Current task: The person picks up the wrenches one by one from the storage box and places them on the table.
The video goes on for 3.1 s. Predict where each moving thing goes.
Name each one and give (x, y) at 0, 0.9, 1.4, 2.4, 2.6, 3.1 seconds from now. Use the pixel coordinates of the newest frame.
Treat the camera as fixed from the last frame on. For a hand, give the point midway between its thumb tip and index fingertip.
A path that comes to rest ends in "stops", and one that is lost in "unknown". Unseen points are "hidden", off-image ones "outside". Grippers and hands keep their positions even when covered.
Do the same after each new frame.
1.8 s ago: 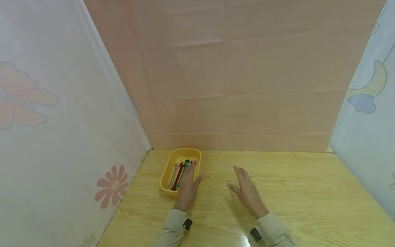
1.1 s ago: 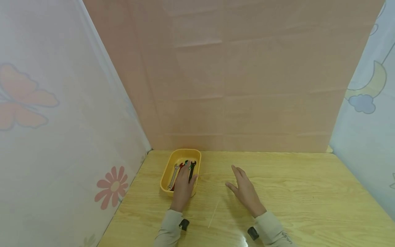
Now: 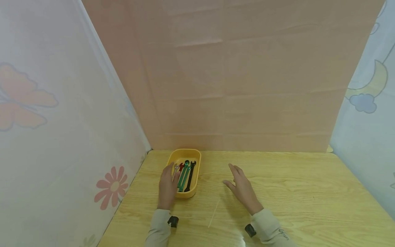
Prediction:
left hand: (179, 169) (166, 174) (165, 176) (163, 179) stops
right hand: (230, 175) (229, 175) (226, 174) (218, 170) (216, 169) (210, 167)

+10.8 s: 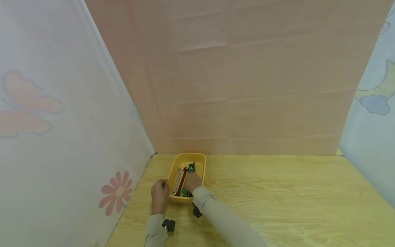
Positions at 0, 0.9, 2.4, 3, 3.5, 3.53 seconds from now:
black wrench: (191, 179) (188, 176) (191, 169) (197, 166) (202, 166) (202, 165)
right hand: (190, 185) (190, 180) (190, 175) (196, 170) (202, 169) (202, 169)

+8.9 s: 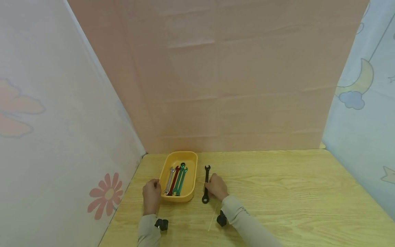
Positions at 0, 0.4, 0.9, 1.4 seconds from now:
right hand: (211, 189) (211, 183) (211, 180) (210, 177)

